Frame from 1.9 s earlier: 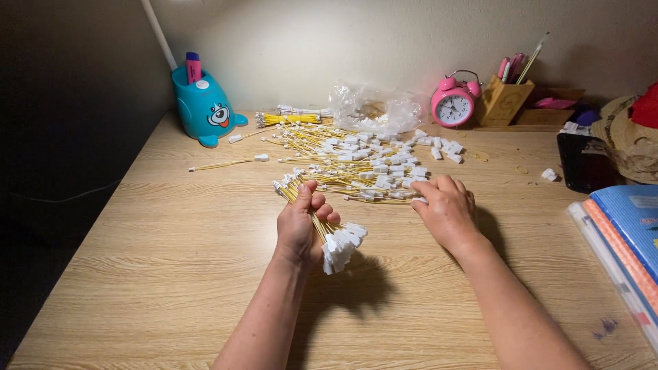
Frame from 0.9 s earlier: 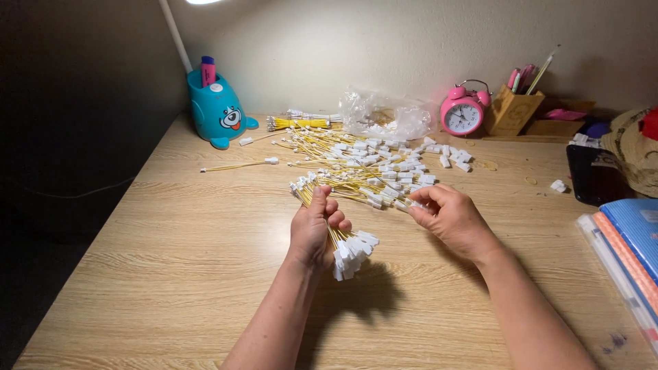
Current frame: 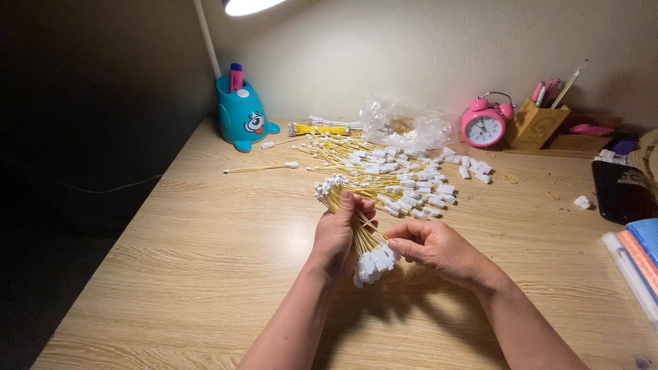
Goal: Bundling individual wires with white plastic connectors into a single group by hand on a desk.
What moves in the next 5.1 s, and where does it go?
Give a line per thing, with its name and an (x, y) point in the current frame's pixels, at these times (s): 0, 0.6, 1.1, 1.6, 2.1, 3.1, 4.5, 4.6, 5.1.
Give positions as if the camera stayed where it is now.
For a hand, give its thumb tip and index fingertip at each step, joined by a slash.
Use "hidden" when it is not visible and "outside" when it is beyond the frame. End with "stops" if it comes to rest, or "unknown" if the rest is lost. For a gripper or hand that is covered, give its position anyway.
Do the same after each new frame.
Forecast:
yellow wire with white connector: hidden hidden hidden hidden hidden (361, 185) (392, 201) (385, 203) (375, 213)
left hand: (346, 188)/(361, 200) (331, 190)/(345, 197) (329, 188)/(343, 195) (330, 188)/(343, 196) (330, 192)/(343, 199) (332, 191)/(345, 199) (348, 191)/(359, 191) (351, 190)/(360, 186) (342, 191)/(354, 195)
right hand: (387, 244)/(381, 239) (417, 219)/(419, 207) (387, 211)/(390, 199) (392, 216)/(394, 209) (394, 195)/(392, 188) (384, 194)/(386, 192) (423, 213)/(420, 206) (413, 219)/(410, 207) (402, 232)/(390, 227)

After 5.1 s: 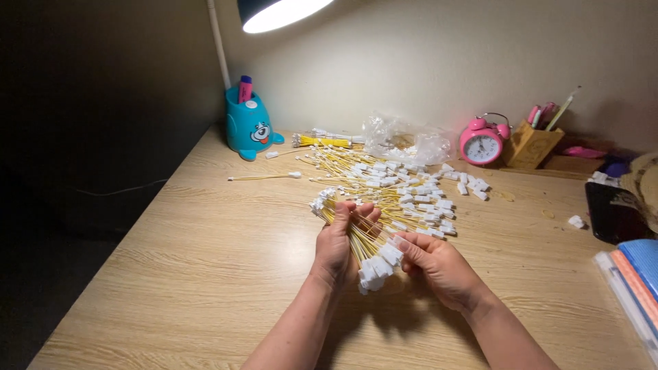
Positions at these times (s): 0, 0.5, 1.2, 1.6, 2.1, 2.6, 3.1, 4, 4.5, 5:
yellow wire with white connector: hidden hidden (389, 224) (389, 226) (389, 231) (402, 228) (411, 220) (381, 210) (387, 211) (374, 224)
right hand: (399, 243)/(388, 239) (427, 216)/(422, 205) (403, 239)/(409, 219) (413, 249)/(420, 233) (408, 250)/(418, 240) (424, 246)/(428, 233) (444, 221)/(440, 212) (427, 221)/(422, 212) (431, 218)/(429, 210) (399, 238)/(400, 225)

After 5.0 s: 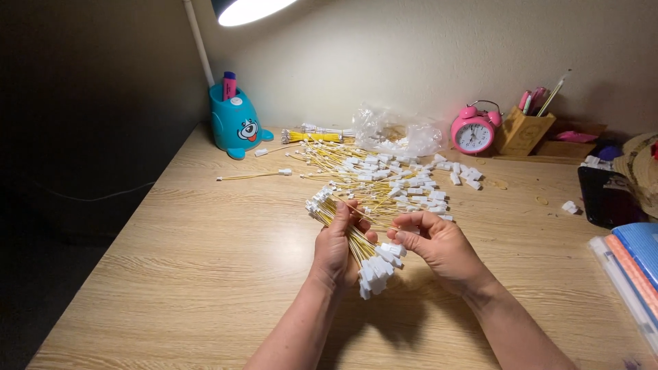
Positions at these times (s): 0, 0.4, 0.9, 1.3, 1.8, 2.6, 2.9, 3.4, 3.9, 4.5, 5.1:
bundle of yellow wires with white connectors: (355, 243) (345, 240) (338, 244) (330, 239) (333, 241) (345, 245) (343, 244) (352, 244) stops
yellow wire with white connector: hidden (372, 246) (369, 245) (366, 241) (365, 244) (379, 224) (387, 214) (394, 219) (380, 229) stops
left hand: (343, 201)/(359, 202) (329, 201)/(341, 206) (327, 203)/(338, 203) (315, 200)/(327, 199) (319, 200)/(330, 200) (341, 201)/(348, 203) (337, 201)/(347, 200) (346, 206)/(356, 200) (352, 207)/(363, 200) stops
right hand: (394, 231)/(394, 218) (433, 211)/(430, 202) (404, 235)/(401, 226) (393, 244)/(389, 236) (376, 260)/(378, 248) (409, 234)/(401, 235) (419, 224)/(409, 226) (415, 240)/(408, 236) (406, 251)/(404, 241) stops

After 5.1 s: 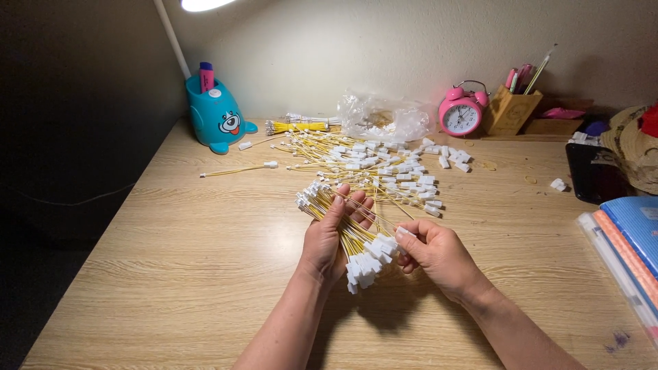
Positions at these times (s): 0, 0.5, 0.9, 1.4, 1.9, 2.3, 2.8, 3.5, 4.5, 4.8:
bundle of yellow wires with white connectors: (347, 234) (347, 234) (341, 234) (332, 235) (325, 233) (318, 233) (346, 239) (364, 245) (373, 248) (369, 246)
yellow wire with white connector: (377, 206) (377, 206) (377, 206) (377, 206) (377, 206) (371, 225) (390, 228) (391, 228) (388, 235) (383, 228)
left hand: (342, 197)/(349, 185) (343, 198)/(352, 187) (332, 196)/(341, 189) (326, 196)/(336, 187) (319, 196)/(330, 186) (311, 195)/(322, 183) (343, 197)/(355, 190) (362, 201)/(370, 206) (375, 205)/(384, 205) (372, 204)/(379, 205)
right hand: (395, 236)/(394, 233) (392, 237)/(389, 227) (415, 209)/(408, 200) (389, 202)/(397, 188) (393, 190)/(399, 191) (369, 216)/(381, 218) (380, 217)/(377, 224) (376, 230)/(372, 217) (383, 208)/(384, 215) (374, 202)/(374, 199)

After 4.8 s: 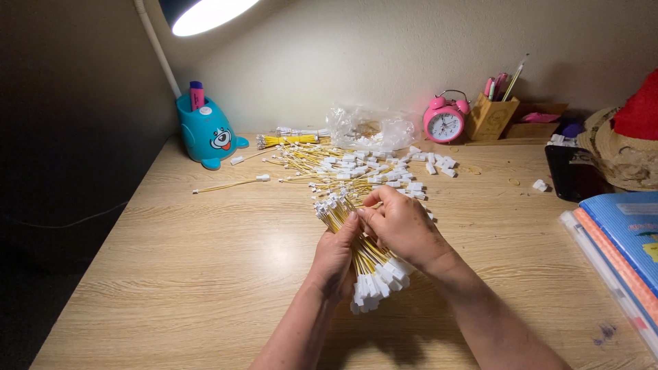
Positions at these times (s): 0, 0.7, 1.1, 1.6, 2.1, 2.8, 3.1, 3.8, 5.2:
bundle of yellow wires with white connectors: (362, 253) (340, 252) (345, 252) (351, 254) stops
yellow wire with white connector: hidden hidden (381, 204) (384, 207) (372, 189) (378, 217) (371, 229) hidden hidden
small bunch of yellow wires with white connectors: hidden hidden hidden hidden hidden hidden hidden (357, 200) (375, 213)
left hand: (363, 212)/(369, 213) (335, 212)/(342, 216) (337, 210)/(346, 215) (353, 214)/(356, 225) (348, 209)/(356, 214) (343, 207)/(355, 214) (344, 208)/(361, 208) (334, 211)/(344, 216) (336, 208)/(347, 215)
right hand: (364, 210)/(365, 207) (407, 212)/(404, 199) (415, 211)/(411, 204) (387, 231)/(385, 225) (387, 233)/(386, 220) (395, 233)/(390, 232) (391, 245)/(386, 247) (388, 212)/(377, 196) (407, 234)/(399, 215)

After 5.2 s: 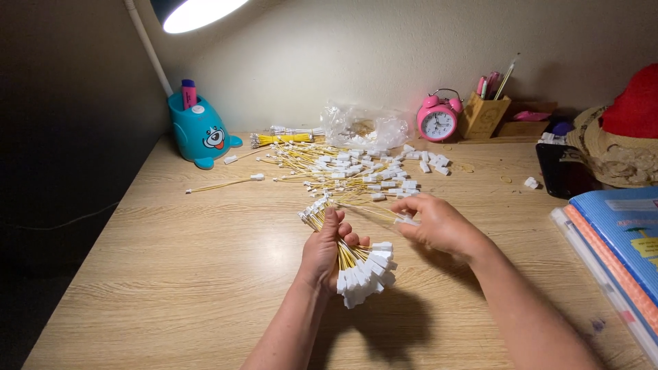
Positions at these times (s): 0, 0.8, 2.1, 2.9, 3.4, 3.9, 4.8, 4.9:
bundle of yellow wires with white connectors: (347, 252) (351, 255) (357, 260) (356, 277) (320, 261) stops
small bunch of yellow wires with white connectors: (370, 212) (372, 231) (372, 248) hidden hidden hidden hidden hidden
left hand: (332, 207)/(342, 214) (352, 211)/(354, 206) (356, 216)/(364, 212) (364, 234)/(375, 227) (318, 217)/(325, 210) stops
right hand: (402, 233)/(394, 213) (395, 257)/(389, 240) (399, 298)/(374, 255) (354, 208)/(343, 203) (365, 178)/(358, 173) (364, 190)/(353, 182) (392, 204)/(391, 204) (392, 208)/(390, 204)

